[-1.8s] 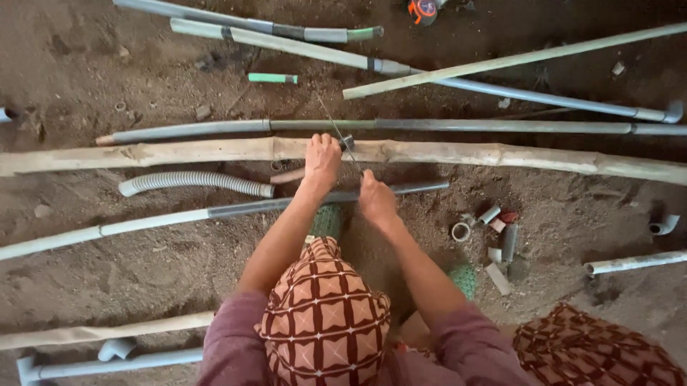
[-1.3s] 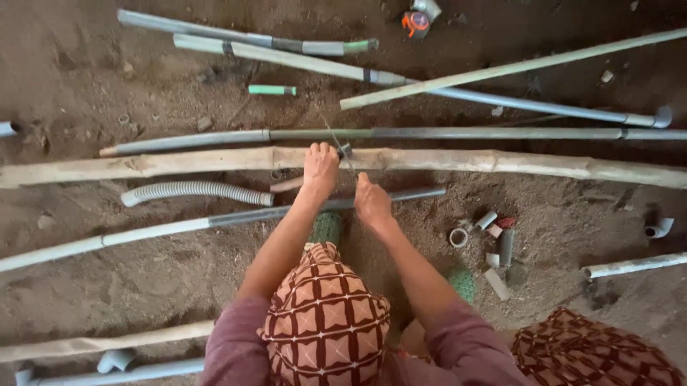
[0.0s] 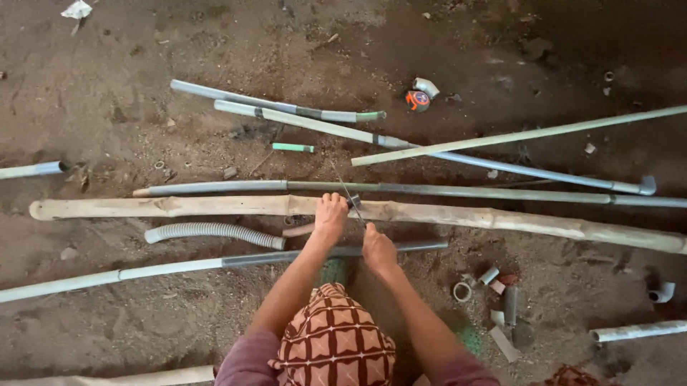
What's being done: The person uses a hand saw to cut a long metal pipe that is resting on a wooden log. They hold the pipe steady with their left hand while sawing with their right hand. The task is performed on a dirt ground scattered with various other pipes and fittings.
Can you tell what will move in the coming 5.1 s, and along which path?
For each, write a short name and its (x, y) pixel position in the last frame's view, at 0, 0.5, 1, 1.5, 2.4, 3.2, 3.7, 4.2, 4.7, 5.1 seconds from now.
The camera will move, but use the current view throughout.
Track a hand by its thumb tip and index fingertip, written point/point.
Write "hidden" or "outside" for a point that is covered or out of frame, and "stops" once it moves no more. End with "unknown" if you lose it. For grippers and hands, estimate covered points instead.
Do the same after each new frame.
right hand: (372, 240)/(371, 231) (371, 241)/(371, 245) (370, 242)/(370, 238) (369, 235)/(368, 233) (372, 239)/(371, 242) (374, 244)/(373, 244) (373, 238)/(374, 227) (368, 238)/(370, 225) (369, 240)/(372, 232) (369, 241)/(371, 234)

